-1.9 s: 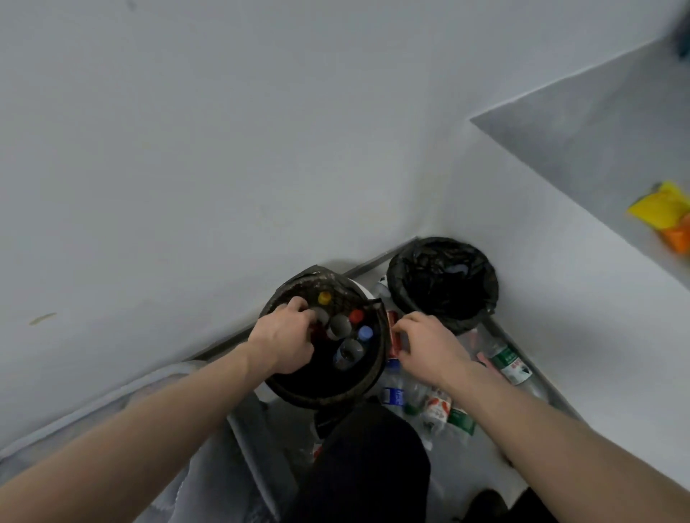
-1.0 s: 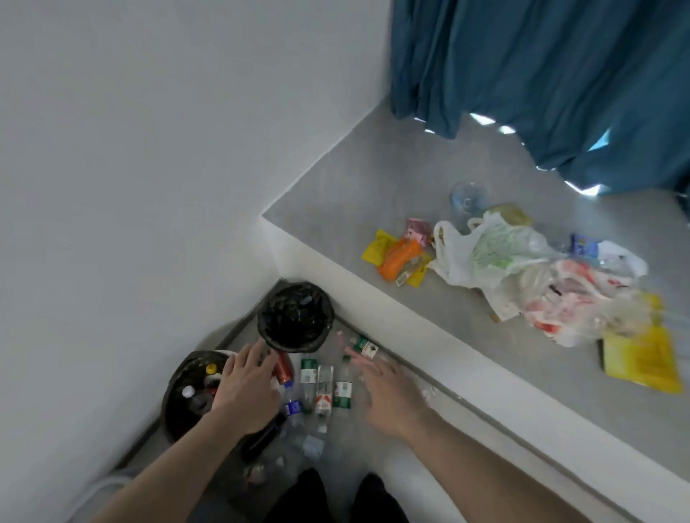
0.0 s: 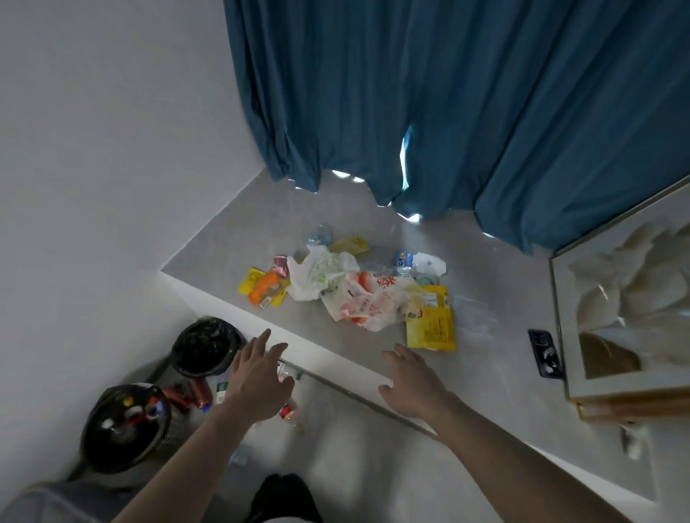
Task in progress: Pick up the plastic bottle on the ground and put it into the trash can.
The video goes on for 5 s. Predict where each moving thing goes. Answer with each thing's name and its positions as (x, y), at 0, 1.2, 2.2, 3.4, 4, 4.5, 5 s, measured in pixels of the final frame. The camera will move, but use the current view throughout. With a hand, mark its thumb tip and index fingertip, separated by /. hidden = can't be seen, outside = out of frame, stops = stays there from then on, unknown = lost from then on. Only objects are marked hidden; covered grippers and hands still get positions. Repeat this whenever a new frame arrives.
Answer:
clear bottle with pale blue cap and label: (238, 456) (238, 456) (238, 456) (238, 456) (210, 461) (138, 436) (105, 420)
clear bottle with yellow cap and red label: (288, 413) (288, 413) (288, 413) (288, 413) (271, 415) (185, 392) (154, 381)
left hand: (291, 373)/(286, 338) (421, 305)/(408, 284) (284, 423)/(271, 408) (235, 454)/(231, 452) (218, 456)/(218, 448) (144, 428)/(120, 419) (115, 409)/(95, 405)
right hand: (379, 384)/(385, 348) (502, 309)/(498, 290) (359, 349)/(350, 333) (283, 439)/(285, 426) (270, 433)/(269, 424) (180, 394)/(180, 389) (146, 376)/(149, 375)

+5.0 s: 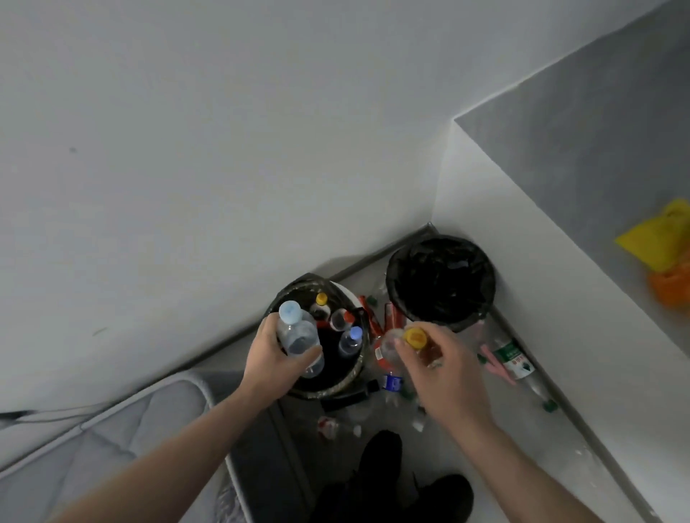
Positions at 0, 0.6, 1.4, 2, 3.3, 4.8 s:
clear bottle with pale blue cap and label: (300, 339) (267, 336) (280, 346) (288, 347) (328, 370) (321, 369)
clear bottle with yellow cap and red label: (397, 346) (318, 352) (333, 352) (345, 361) stops
left hand: (321, 348)/(297, 322) (272, 345)/(256, 320) (279, 362)/(275, 334) (290, 365)/(286, 336) (326, 373)/(322, 360) (431, 427)/(433, 427)
right hand: (398, 341)/(401, 338) (311, 358)/(331, 357) (329, 356)/(335, 347) (342, 361)/(342, 352) (345, 382)/(348, 361) (477, 442)/(495, 433)

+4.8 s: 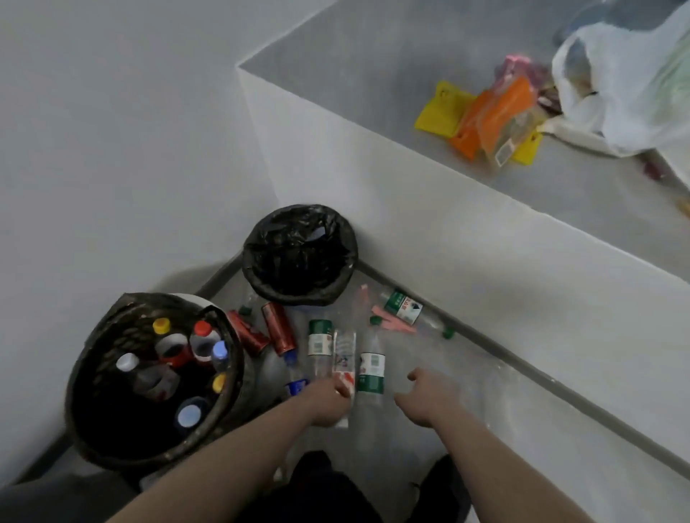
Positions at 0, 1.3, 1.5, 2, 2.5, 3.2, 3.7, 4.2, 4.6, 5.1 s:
clear bottle with white cap and orange-white label: (343, 374) (359, 404) (304, 398) (23, 421) (63, 398) (122, 404) (114, 397) stops
green-capped water bottle with green-white label: (372, 366) (457, 328) (379, 282) (157, 304) (123, 325) (160, 350) (137, 363) (127, 411) (125, 421) (120, 429)
left hand: (347, 405)/(351, 405) (360, 396)/(351, 389) (277, 382)/(262, 375) outside outside (63, 384)/(66, 397) (39, 410)/(46, 404) (36, 432)/(50, 369) (48, 433)/(72, 381) (42, 429)/(64, 398)
right hand: (397, 391)/(411, 375) (479, 412)/(461, 325) (412, 371)/(415, 296) (104, 355)/(132, 273) (68, 346)/(100, 290) (113, 354)/(133, 314) (76, 374)/(97, 331) (87, 424)/(63, 396) (97, 430)/(74, 406) (104, 433)/(85, 407)

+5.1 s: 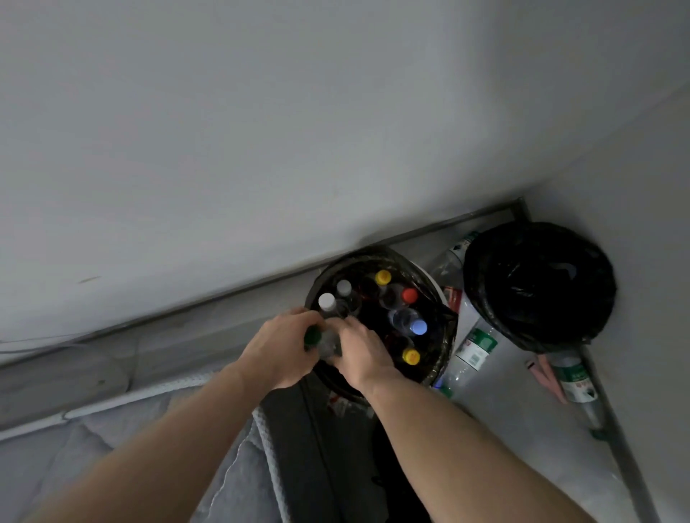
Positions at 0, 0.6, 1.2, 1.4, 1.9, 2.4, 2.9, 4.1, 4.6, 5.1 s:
green-capped water bottle with green-white label: (473, 350) (473, 350) (473, 350) (473, 350) (473, 350) (473, 350) (473, 350) outside outside (424, 482)
green-capped water bottle with green-white label: (578, 386) (578, 386) (578, 386) (578, 386) (578, 386) (578, 386) (578, 386) outside outside (518, 469)
left hand: (311, 346)/(326, 326) (314, 345)/(302, 303) outside/(427, 473) outside/(438, 512) outside/(477, 521) outside (508, 430)/(503, 401) outside outside (461, 519)/(430, 470)
right hand: (331, 358)/(324, 326) (428, 397)/(433, 352) outside/(553, 462) outside/(598, 516) outside outside (599, 467)/(608, 441) outside outside outside/(580, 512)

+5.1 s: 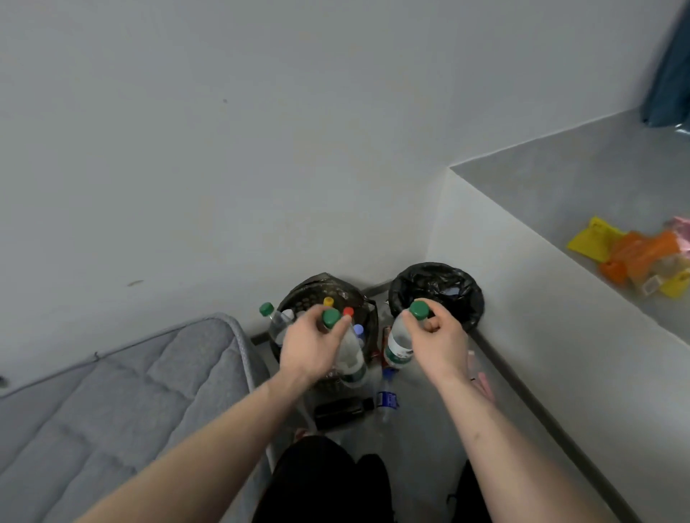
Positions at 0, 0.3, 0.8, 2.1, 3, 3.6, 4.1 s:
green-capped water bottle with green-white label: (346, 353) (314, 305) (329, 322) (333, 345) stops
green-capped water bottle with green-white label: (403, 338) (400, 331) (406, 323) (361, 308) (325, 313) (336, 311) (340, 311)
left hand: (351, 315)/(339, 313) (324, 268)/(309, 270) (341, 292)/(328, 292) (245, 329)/(232, 316) stops
right hand: (406, 312)/(412, 306) (412, 303)/(419, 301) (421, 299)/(429, 293) (381, 300)/(387, 295) (328, 296)/(335, 290) (348, 290)/(358, 279) (352, 312)/(362, 293)

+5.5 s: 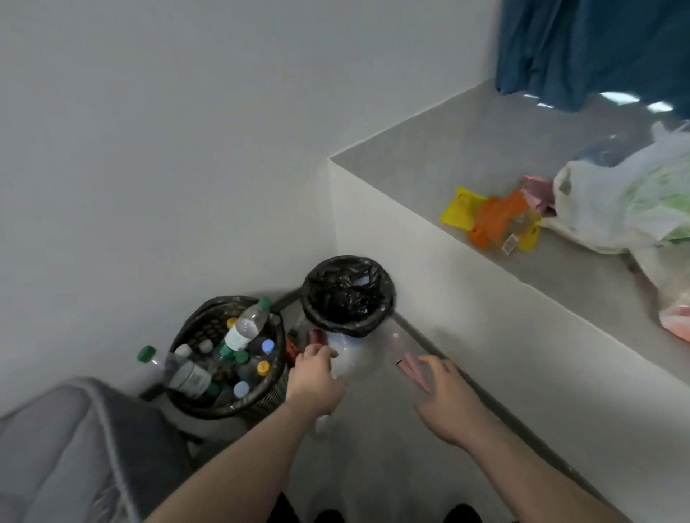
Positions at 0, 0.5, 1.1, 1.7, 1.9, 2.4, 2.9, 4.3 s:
green-capped water bottle with green-white label: (245, 329) (256, 313) (200, 314) (219, 317) (234, 317) (249, 307) (232, 320) (232, 303)
left hand: (343, 376)/(335, 359) (265, 323)/(253, 305) (187, 280)/(172, 284) (200, 284)/(189, 291) (233, 282)/(224, 282) (254, 281)/(248, 276) (234, 297)/(226, 293) (257, 324)/(247, 306)
right hand: (422, 403)/(417, 363) (342, 380)/(340, 343) (325, 382)/(323, 349) (317, 382)/(314, 351) (320, 381)/(317, 350) (321, 381)/(319, 350) (322, 383)/(320, 353) (328, 384)/(331, 349)

